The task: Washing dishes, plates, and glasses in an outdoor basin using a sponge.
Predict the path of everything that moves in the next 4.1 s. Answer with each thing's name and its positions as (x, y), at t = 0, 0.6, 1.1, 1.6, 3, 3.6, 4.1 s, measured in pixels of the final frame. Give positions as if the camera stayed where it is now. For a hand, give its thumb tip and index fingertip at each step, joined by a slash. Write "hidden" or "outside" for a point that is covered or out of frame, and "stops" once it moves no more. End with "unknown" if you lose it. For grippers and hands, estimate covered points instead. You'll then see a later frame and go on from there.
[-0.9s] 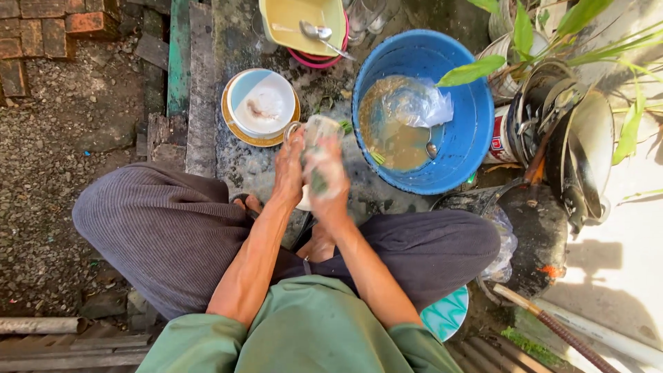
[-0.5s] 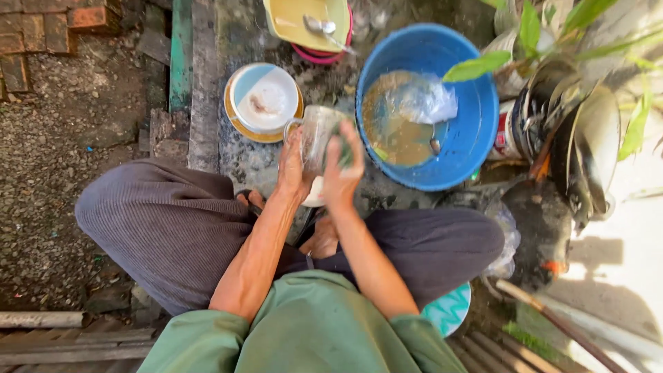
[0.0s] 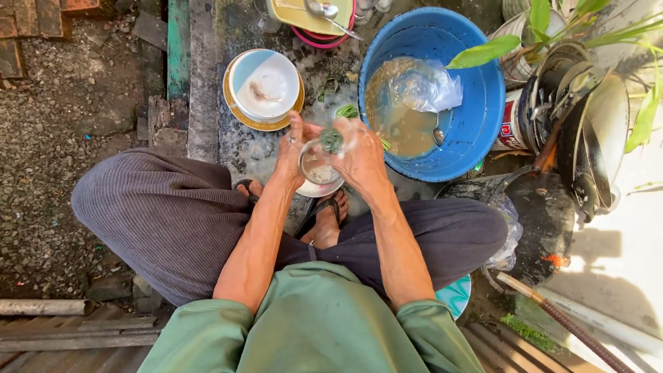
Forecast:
clear glass mug: (320, 162) (319, 150) (324, 146) (302, 127) (313, 143) (305, 147) (308, 142)
green scouring pad: (331, 140) (322, 158) (332, 146) (351, 147) (337, 167) (331, 163) (305, 151)
left hand: (292, 114)/(318, 134) (275, 107)/(298, 126) (312, 121)/(314, 123) (277, 111)/(290, 121) (275, 111)/(297, 128) (260, 107)/(287, 122) (271, 103)/(296, 123)
right hand: (317, 149)/(334, 126) (286, 169)/(301, 137) (309, 161)/(311, 147) (348, 134)/(357, 138) (352, 131)/(342, 131) (329, 175)/(333, 159) (309, 164)/(302, 137)

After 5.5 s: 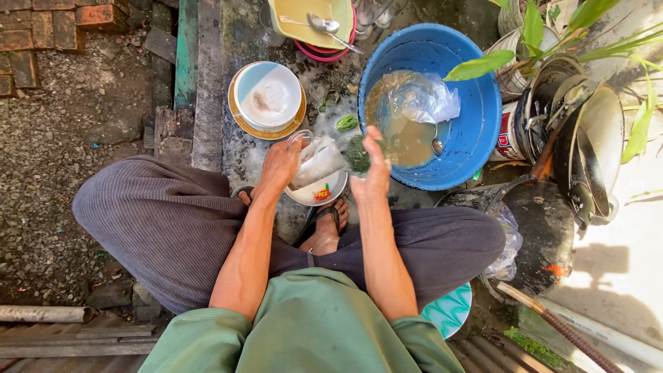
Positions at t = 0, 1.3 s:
clear glass mug: (317, 162) (324, 140)
green scouring pad: (357, 155) (334, 172)
left hand: (300, 142)/(305, 149) (289, 129)/(299, 125)
right hand: (360, 142)/(359, 134) (363, 134)/(347, 123)

